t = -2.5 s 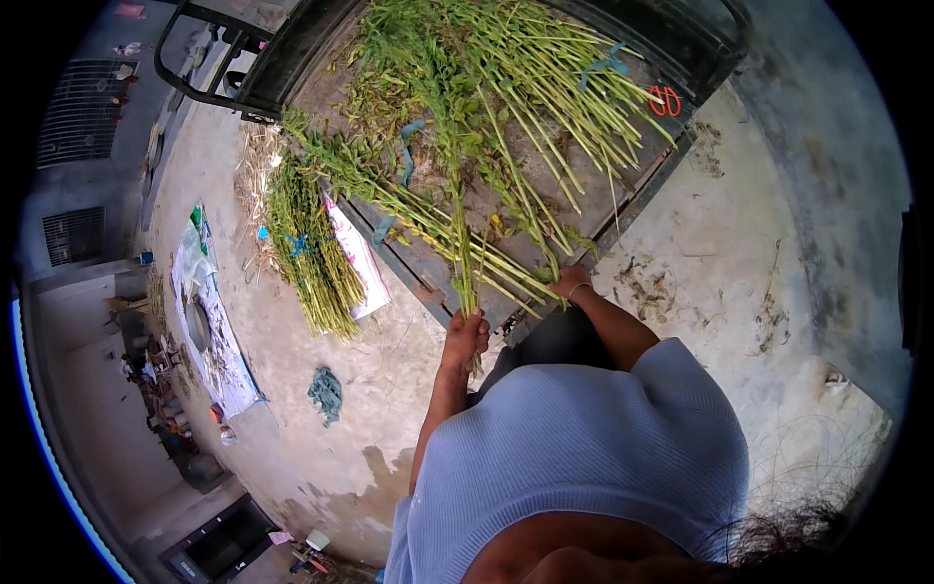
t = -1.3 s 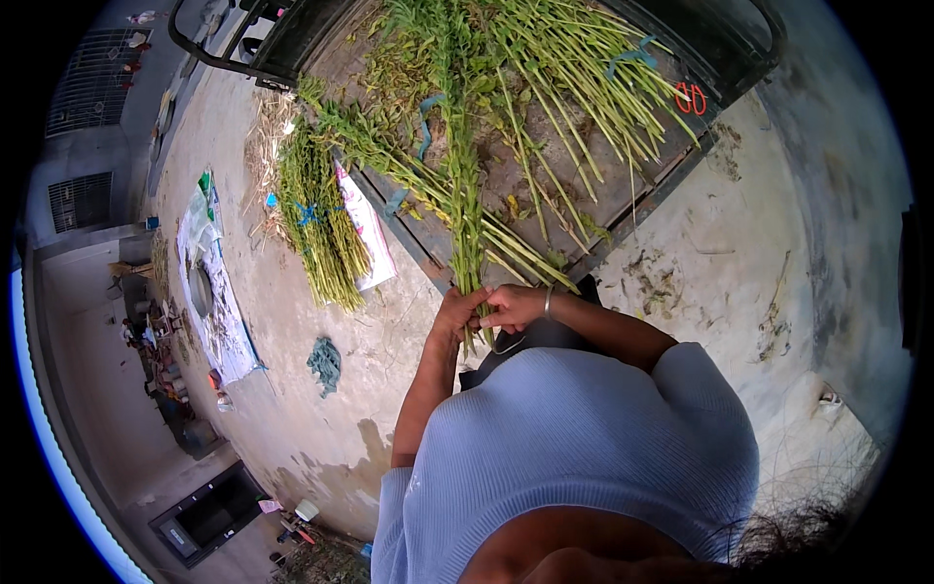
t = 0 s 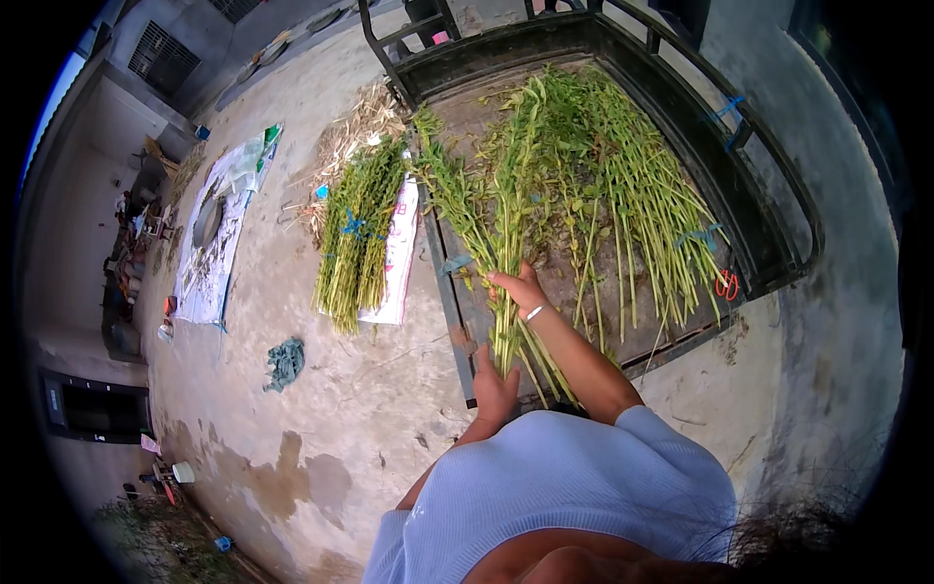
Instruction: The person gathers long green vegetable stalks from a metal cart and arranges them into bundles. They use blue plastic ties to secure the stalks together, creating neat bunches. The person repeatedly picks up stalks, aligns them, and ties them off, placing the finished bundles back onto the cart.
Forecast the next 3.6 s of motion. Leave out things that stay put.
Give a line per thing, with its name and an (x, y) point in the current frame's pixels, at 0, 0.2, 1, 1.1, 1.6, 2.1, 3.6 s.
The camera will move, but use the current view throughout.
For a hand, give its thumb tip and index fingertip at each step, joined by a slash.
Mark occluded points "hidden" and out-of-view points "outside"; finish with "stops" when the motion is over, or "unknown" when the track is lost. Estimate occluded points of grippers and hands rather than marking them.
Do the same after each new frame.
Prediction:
bunch of green stalks: (511, 219) (475, 183) (481, 269) (485, 271) (488, 266) (482, 263) (485, 256)
left hand: (517, 369)/(496, 351) (528, 356)/(515, 347) (551, 361)/(535, 364) (554, 362)/(538, 366) (550, 375)/(525, 368) (536, 374)/(521, 371) (499, 367)/(481, 361)
right hand: (491, 277)/(497, 267) (477, 269)/(481, 254) (532, 314)/(539, 306) (555, 322)/(561, 316) (546, 362)/(551, 359) (541, 369)/(543, 374) (599, 323)/(603, 323)

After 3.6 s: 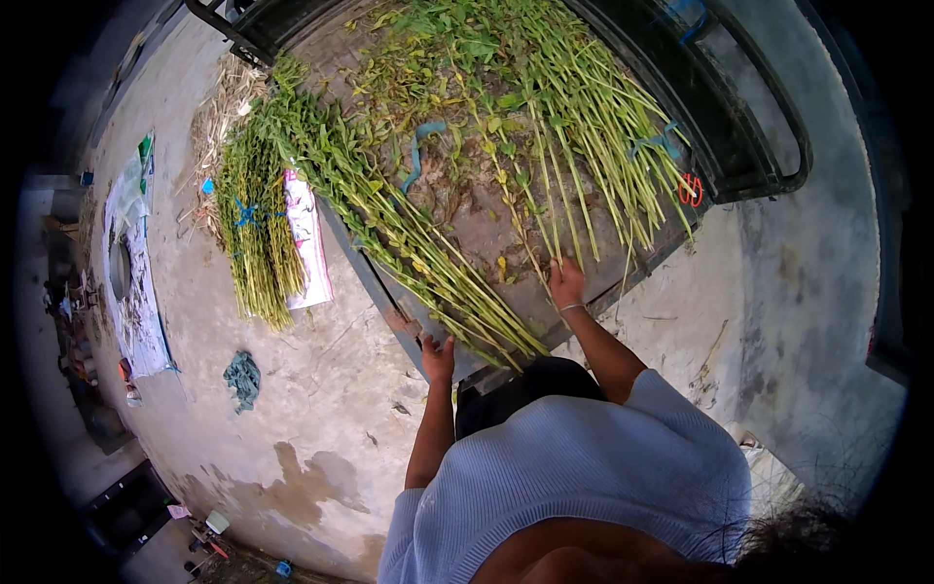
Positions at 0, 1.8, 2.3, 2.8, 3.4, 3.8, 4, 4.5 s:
bunch of green stalks: (511, 175) (499, 228) (505, 223) (499, 216) (495, 218) (511, 217) (509, 217) (510, 209)
left hand: (452, 338)/(430, 335) (520, 357)/(528, 363) (528, 353)/(532, 355) (531, 361)/(528, 365) (522, 343)/(527, 349) (529, 324)/(534, 326) (525, 321)/(534, 328) (535, 329)/(530, 328)
right hand: (553, 263)/(557, 261) (530, 269)/(541, 271) (552, 256)/(558, 256) (565, 266)/(571, 265) (554, 278)/(555, 281) (537, 326)/(545, 323) (539, 339)/(541, 327) (559, 274)/(554, 280)

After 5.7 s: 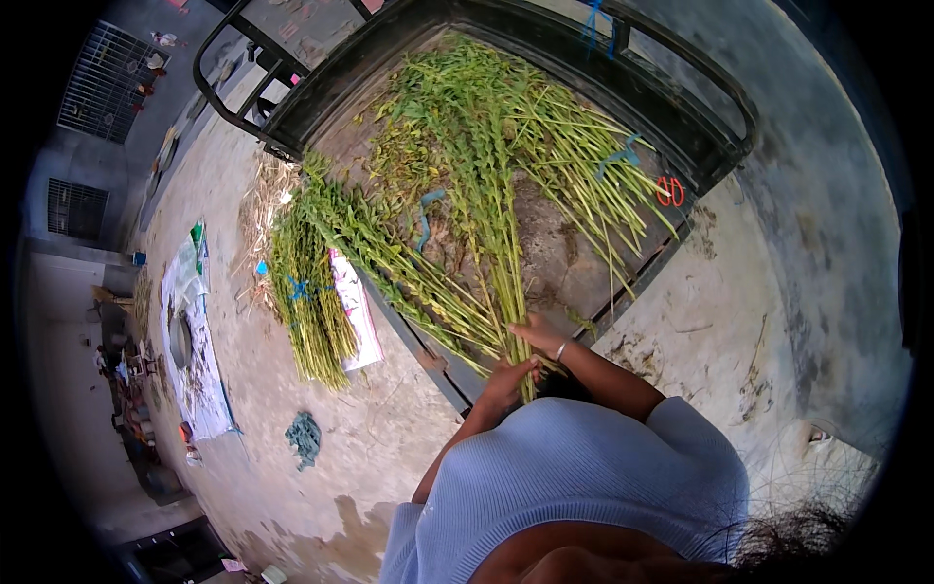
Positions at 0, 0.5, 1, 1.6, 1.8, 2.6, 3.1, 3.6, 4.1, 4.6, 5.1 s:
bunch of green stalks: (496, 234) (461, 204) (410, 269) (435, 281) (441, 271) (450, 270) stops
bunch of green stalks: hidden hidden hidden hidden hidden (554, 209) (565, 215) (580, 254) (580, 243) (574, 241) (578, 234)
blue tie strip: (619, 155) (619, 155) (619, 155) (619, 155) (619, 155) (619, 155) (619, 155) (619, 155) (601, 165) (684, 174) (694, 198)
left hand: (535, 358)/(536, 358) (551, 361)/(526, 351) (507, 384)/(501, 382) (473, 426)/(471, 427) (472, 423)/(472, 425) (494, 425)/(492, 426) (522, 404)/(526, 402) (581, 382)/(593, 376) (595, 388)/(597, 384) (547, 376)/(555, 381) (586, 371)/(590, 382)
right hand: (508, 319)/(509, 324) (496, 316)/(494, 294) (489, 326)/(493, 300) (517, 322)/(523, 292) (531, 318)/(538, 296) (610, 271)/(614, 259) (603, 277)/(601, 279) (582, 333)/(581, 338) (573, 185)/(566, 165) (677, 181)/(677, 183) (586, 189)/(594, 181)

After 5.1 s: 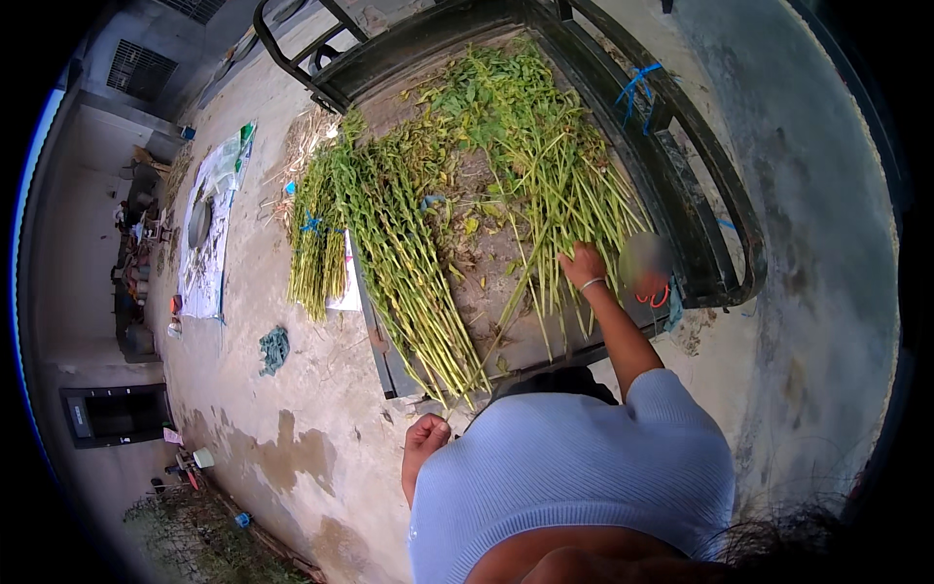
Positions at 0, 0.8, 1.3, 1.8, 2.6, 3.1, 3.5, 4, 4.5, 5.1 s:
bunch of green stalks: (511, 307) (508, 310) (533, 349) (529, 318) (407, 310) (444, 265) (534, 264) (520, 262) (527, 275) (530, 261)
left hand: (445, 424)/(445, 433) (395, 472)/(395, 475) (332, 503)/(339, 504) (507, 411)/(506, 397) (382, 439)/(384, 438) (467, 357)/(472, 360) (536, 367)/(534, 368) (512, 337)/(512, 344) (516, 335)/(522, 345) (524, 342)/(529, 349)
right hand: (564, 256)/(579, 250) (556, 231)/(551, 234) (575, 258)/(578, 263) (555, 260)/(556, 265) (588, 236)/(583, 237) (543, 291)/(538, 291) (545, 292)/(538, 294) (544, 332)/(539, 336) (531, 324)/(531, 326) (526, 349)/(532, 361)

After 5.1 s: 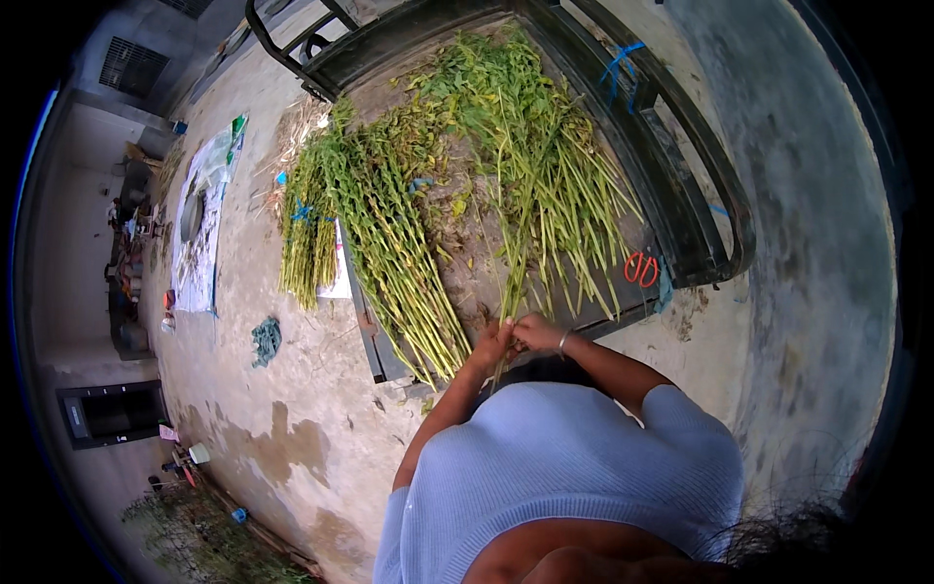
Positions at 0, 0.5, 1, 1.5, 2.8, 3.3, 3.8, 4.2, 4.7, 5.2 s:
bunch of green stalks: (514, 241) (514, 241) (501, 237) (455, 229) (415, 223) (451, 223) (465, 227) (433, 193) (483, 211) (454, 182)
left hand: (509, 319)/(514, 328) (505, 329)/(511, 340) (502, 323)/(504, 328) (469, 336)/(466, 336) (423, 329)/(419, 326) (472, 335)/(467, 344) (480, 324)/(479, 330) (470, 317)/(466, 317) (498, 320)/(496, 324) (456, 353)/(438, 342)
right hand: (512, 328)/(518, 339) (542, 212)/(549, 225) (496, 363)/(505, 371) (509, 327)/(507, 323) (531, 317)/(535, 301) (519, 306)/(522, 298) (502, 293)/(513, 289) (557, 287)/(555, 283) (493, 300)/(488, 307) (449, 172)/(418, 186)

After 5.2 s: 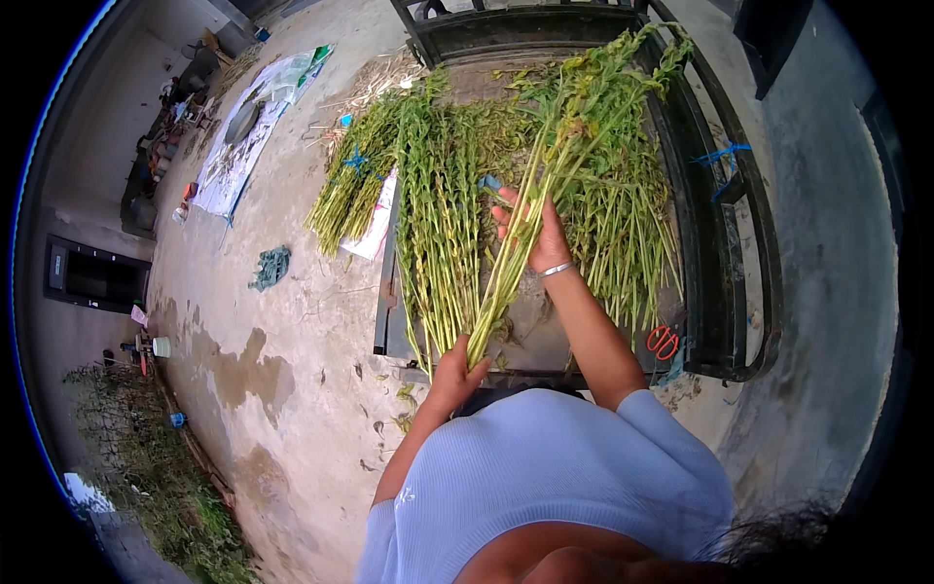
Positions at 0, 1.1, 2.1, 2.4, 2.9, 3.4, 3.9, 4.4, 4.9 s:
bunch of green stalks: (537, 197) (437, 228) (443, 241) stops
single leafy green stalk: hidden hidden hidden hidden hidden (644, 198) (638, 190) (632, 173) (645, 188)
left hand: (488, 360)/(473, 343) (460, 340)/(447, 340) (471, 355)/(445, 343) (463, 377)/(447, 371) (494, 376)/(488, 373) (477, 412)/(473, 413) (487, 415)/(485, 417) (489, 391)/(491, 393) (485, 381)/(488, 386)
right hand: (552, 191)/(513, 190) (621, 398)/(623, 399) (616, 399)/(617, 396) (581, 339)/(597, 338) (587, 329)/(596, 324) (624, 234)/(658, 227) (633, 228)/(638, 233) (634, 256)/(641, 258) (624, 267)/(628, 272)

